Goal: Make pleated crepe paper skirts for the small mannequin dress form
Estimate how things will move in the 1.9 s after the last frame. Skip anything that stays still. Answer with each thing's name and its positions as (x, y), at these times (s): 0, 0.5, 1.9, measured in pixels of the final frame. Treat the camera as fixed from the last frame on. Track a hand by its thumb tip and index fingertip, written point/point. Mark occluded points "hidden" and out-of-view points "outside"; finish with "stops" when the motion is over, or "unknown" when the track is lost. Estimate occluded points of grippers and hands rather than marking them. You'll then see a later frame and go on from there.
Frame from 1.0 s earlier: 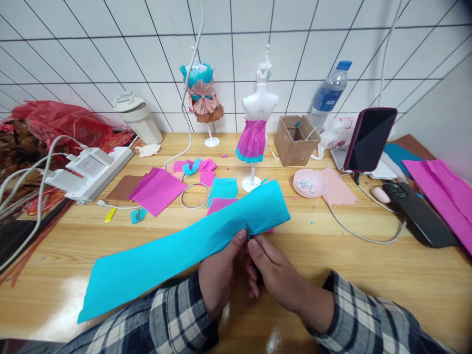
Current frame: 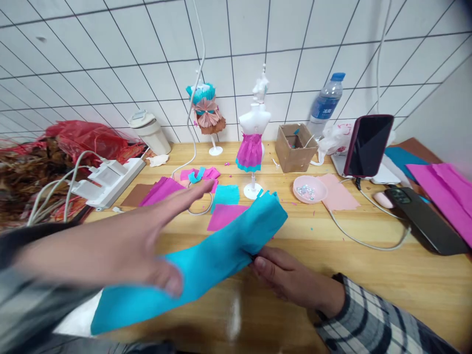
long turquoise crepe paper strip: (195, 268) (217, 263) (208, 267)
black thread snips: (252, 257) (255, 252) (252, 246)
left hand: (195, 250)/(216, 190) (235, 245)/(249, 234) (240, 243)/(251, 226)
right hand: (256, 260)/(258, 278) (259, 253)/(266, 273) (254, 248)/(263, 267)

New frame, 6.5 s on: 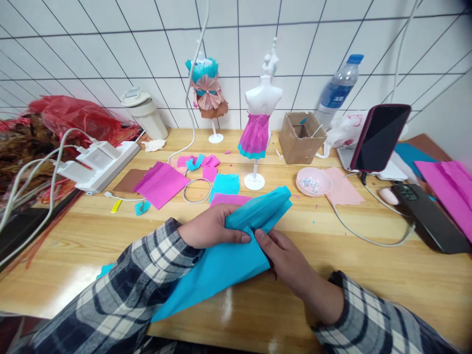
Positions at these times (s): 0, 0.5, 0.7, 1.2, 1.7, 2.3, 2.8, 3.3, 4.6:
left hand: (252, 242)/(260, 224) (254, 246)/(263, 221) (254, 246)/(264, 223) (249, 228)/(258, 218) (249, 230)/(258, 219) (250, 237)/(262, 221) (248, 234)/(262, 215) (256, 243)/(270, 226) (252, 244)/(267, 221)
right hand: (255, 229)/(258, 249) (254, 231)/(250, 247) (253, 231)/(248, 247) (257, 230)/(256, 251) (255, 231)/(254, 250) (255, 232)/(248, 251) (255, 230)/(251, 248) (256, 231)/(243, 241) (254, 233)/(241, 245)

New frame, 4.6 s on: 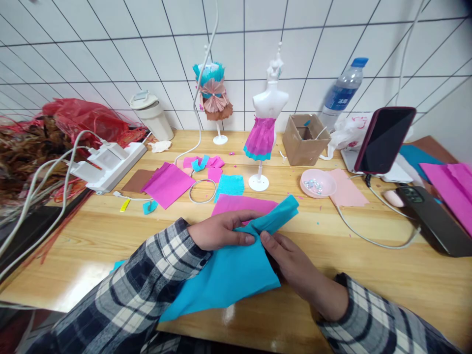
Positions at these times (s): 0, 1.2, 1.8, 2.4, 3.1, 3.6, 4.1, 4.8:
black thread snips: hidden (262, 230) (260, 231) (262, 232) (254, 225) (254, 224) (254, 223) hidden
left hand: (258, 242)/(272, 221) (258, 236)/(271, 215) (258, 238)/(272, 218) (257, 237)/(270, 216) (254, 232)/(265, 210) (255, 233)/(268, 214) (259, 241)/(272, 215) (259, 242)/(273, 218)

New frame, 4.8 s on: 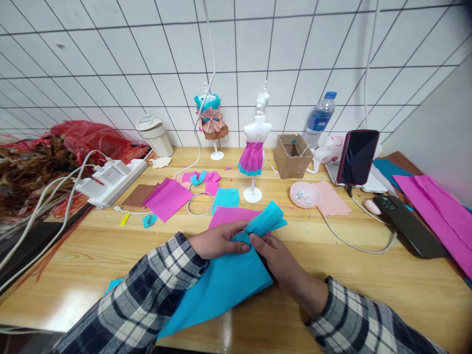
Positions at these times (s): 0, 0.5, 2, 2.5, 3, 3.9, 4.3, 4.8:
long turquoise crepe paper strip: (220, 284) (221, 286) hidden hidden (394, 203) stops
short turquoise crepe paper piece: hidden hidden (260, 243) (263, 242) (255, 234) (276, 275) (237, 234) (209, 245)
black thread snips: hidden hidden hidden hidden hidden (279, 241) (286, 215) (261, 241)
magenta crepe paper rectangle: (236, 215) (236, 215) (236, 215) (236, 215) (248, 215) (244, 211) (260, 205) (253, 226)
left hand: (253, 250)/(266, 228) (253, 251)/(266, 229) (242, 247)/(250, 230) (256, 255)/(260, 240) (244, 235)/(249, 234) (246, 238)/(257, 222) (238, 230)/(239, 217) (207, 238)/(210, 237)

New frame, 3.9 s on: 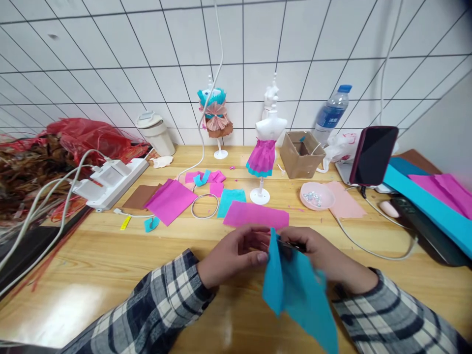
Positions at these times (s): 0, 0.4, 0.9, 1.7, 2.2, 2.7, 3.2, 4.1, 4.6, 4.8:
short turquoise crepe paper piece: (295, 290) (247, 241) (220, 257) (238, 259) (233, 263) (237, 253) (252, 245) (254, 272) (258, 272) (258, 274)
black thread snips: (291, 247) (296, 217) (269, 244) (254, 248) (269, 216) (273, 224) stops
magenta crepe paper rectangle: (256, 216) (272, 209) (263, 231) (264, 225) (263, 237) (264, 236) (271, 230) stops
left hand: (261, 249)/(269, 227) (248, 237)/(248, 222) (219, 251)/(220, 246) (236, 252)/(236, 249) (238, 251)/(238, 246) (239, 243)/(240, 238) (226, 234)/(222, 234) (222, 243)/(226, 245) (229, 248)/(232, 241) (226, 248)/(225, 245)
right hand: (285, 257)/(289, 258) (294, 231)/(294, 230) (286, 246)/(264, 235) (265, 249)/(245, 233) (276, 222)/(273, 211) (267, 233)/(268, 214) (284, 253)/(280, 253) (295, 260)/(296, 266) (301, 264)/(311, 274) (302, 265)/(312, 274)

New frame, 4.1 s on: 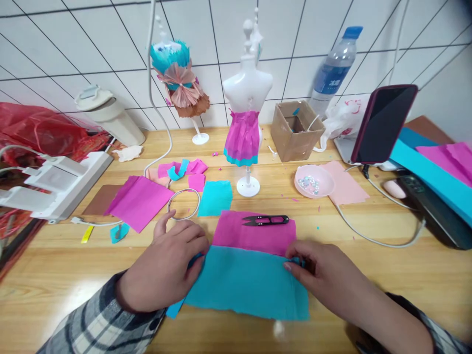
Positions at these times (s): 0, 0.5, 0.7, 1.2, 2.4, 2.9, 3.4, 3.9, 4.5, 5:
short turquoise crepe paper piece: (242, 282) (246, 280) (247, 282) (246, 279) (231, 295) (202, 250) (210, 269) (209, 282) (209, 280) (213, 279)
black thread snips: (266, 220) (266, 220) (266, 220) (266, 220) (260, 219) (291, 209) (255, 262) (258, 256) (252, 254) (252, 254)
left hand: (202, 251)/(208, 252) (211, 255)/(215, 246) (209, 255)/(207, 251) (206, 253)/(205, 251) (203, 262)/(198, 262) (176, 225)/(180, 218) (198, 235)/(200, 230) (193, 235)/(195, 233) (198, 236)/(199, 231) (202, 239)/(205, 232)
right hand: (289, 262)/(290, 268) (296, 263)/(307, 274) (298, 264)/(309, 273) (297, 264)/(311, 272) (281, 222)/(274, 215) (292, 228)/(287, 219) (257, 264)/(261, 285) (258, 258)/(262, 273) (255, 259)/(260, 270) (252, 261)/(261, 273)

